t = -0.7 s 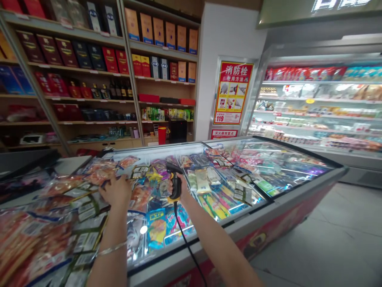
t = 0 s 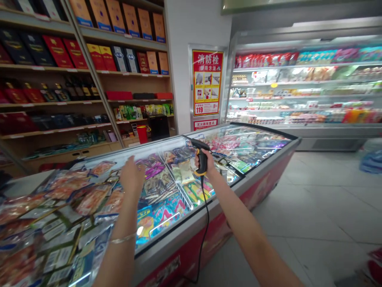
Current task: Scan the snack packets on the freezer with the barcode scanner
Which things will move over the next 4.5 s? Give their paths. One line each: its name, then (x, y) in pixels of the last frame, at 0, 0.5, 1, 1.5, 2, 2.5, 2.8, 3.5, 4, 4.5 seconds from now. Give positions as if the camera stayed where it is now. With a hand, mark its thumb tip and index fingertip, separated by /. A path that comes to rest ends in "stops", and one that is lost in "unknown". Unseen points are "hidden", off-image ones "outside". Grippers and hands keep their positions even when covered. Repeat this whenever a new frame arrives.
black and yellow barcode scanner: (202, 156) (235, 164) (232, 167) (214, 160) (190, 169) (191, 169) (195, 165) (139, 203) (160, 187) (216, 156)
green-edged snack packet: (220, 176) (221, 175) (217, 167) (179, 157) (166, 157) (165, 157) (146, 155) (82, 215) (87, 207) hidden
left hand: (144, 166)/(136, 159) (225, 183)/(215, 167) (215, 173)/(212, 165) (180, 163)/(175, 155) (163, 165)/(158, 158) (165, 163)/(161, 156) (147, 165)/(140, 155) (103, 227)/(91, 219) (115, 213)/(104, 202) (194, 159)/(187, 153)
right hand: (202, 150)/(198, 153) (236, 158)/(232, 161) (231, 160)/(228, 164) (213, 154)/(210, 157) (187, 162)/(185, 167) (189, 161)/(186, 166) (195, 158)/(190, 162) (134, 196)/(136, 205) (157, 179)/(157, 186) (215, 153)/(213, 155)

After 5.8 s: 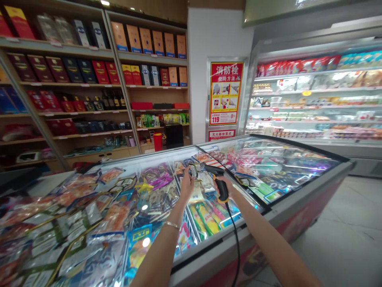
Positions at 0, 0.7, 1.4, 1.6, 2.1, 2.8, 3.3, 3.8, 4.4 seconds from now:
black and yellow barcode scanner: (220, 183) (222, 182) (132, 220) (131, 219) (149, 204) (212, 170) (211, 170) (205, 173) (207, 174)
green-edged snack packet: (192, 171) (169, 158) (32, 243) (34, 240) hidden hidden hidden hidden hidden
clear packet of orange snacks: (204, 158) (204, 158) (204, 158) (204, 158) (204, 158) (204, 158) (199, 157) (187, 150) (185, 151)
left hand: (193, 177)/(190, 167) (167, 167)/(164, 157) (69, 235)/(54, 226) (66, 237)/(57, 226) (83, 218)/(68, 204) (195, 160)/(185, 154) (198, 160)/(193, 153) (186, 160)/(181, 150) (184, 160)/(177, 149)
right hand: (217, 178)/(217, 184) (218, 177)/(218, 182) (127, 211)/(125, 225) (129, 210)/(127, 223) (147, 194)/(145, 204) (210, 165)/(210, 169) (209, 165)/(209, 168) (202, 167)/(202, 173) (204, 168)/(204, 174)

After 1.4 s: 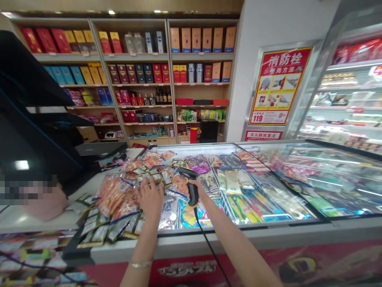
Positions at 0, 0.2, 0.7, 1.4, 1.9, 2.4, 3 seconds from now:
black and yellow barcode scanner: (192, 187) (191, 186) (204, 180) (258, 167) (256, 166) (250, 168) (252, 169)
clear packet of orange snacks: (244, 155) (244, 155) (244, 155) (244, 155) (241, 153) (233, 144) (232, 145)
left hand: (160, 183)/(152, 176) (158, 184)/(152, 176) (169, 175)/(161, 165) (237, 155)/(227, 148) (239, 156)/(235, 149) (230, 153)/(226, 143) (228, 153)/(224, 142)
right hand: (189, 180)/(187, 189) (190, 180)/(189, 188) (203, 172)/(201, 179) (256, 162)/(255, 166) (255, 161)/(254, 165) (248, 162)/(247, 167) (250, 163)/(249, 168)

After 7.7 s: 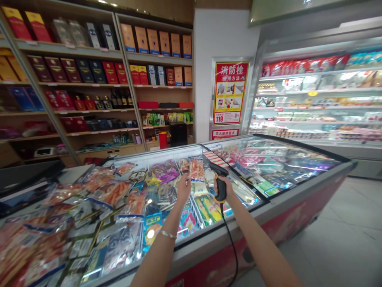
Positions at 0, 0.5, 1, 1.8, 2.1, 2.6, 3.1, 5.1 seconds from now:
black and yellow barcode scanner: (220, 183) (199, 197) (156, 224) (154, 226) (174, 218) (271, 189) (272, 189) (224, 193)
clear packet of orange snacks: (196, 170) (147, 181) (121, 239) (125, 240) (121, 241) stops
green-edged snack packet: hidden hidden hidden hidden hidden hidden (253, 180) (184, 169)
left hand: (190, 178)/(191, 176) (141, 197)/(141, 199) (113, 233)/(105, 217) (106, 238)/(107, 225) (113, 227)/(114, 214) (223, 172)/(219, 165) (254, 184)/(247, 173) (181, 182)/(181, 171)
right hand: (219, 177)/(217, 181) (199, 190)/(196, 196) (155, 213)/(153, 225) (152, 215)/(151, 227) (174, 207)/(172, 215) (270, 182)/(266, 184) (273, 183)/(271, 188) (220, 187)/(219, 195)

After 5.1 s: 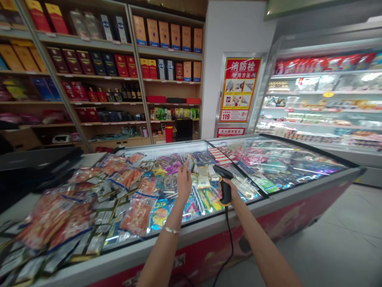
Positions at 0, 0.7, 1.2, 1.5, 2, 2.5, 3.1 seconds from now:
black and yellow barcode scanner: (225, 186) (180, 195) (173, 196) (167, 196) (155, 197) (167, 214) (167, 214)
green-edged snack packet: (189, 163) (120, 191) (126, 197) (126, 197) (126, 197) hidden hidden
black smartphone: outside outside (48, 182) (56, 180) (13, 187) hidden hidden
left hand: (187, 173)/(187, 163) (111, 208)/(107, 198) (54, 189)/(42, 186) (62, 188)/(48, 184) (26, 204)/(30, 172) outside/(65, 276) outside
right hand: (222, 181)/(220, 188) (174, 186)/(177, 188) unknown

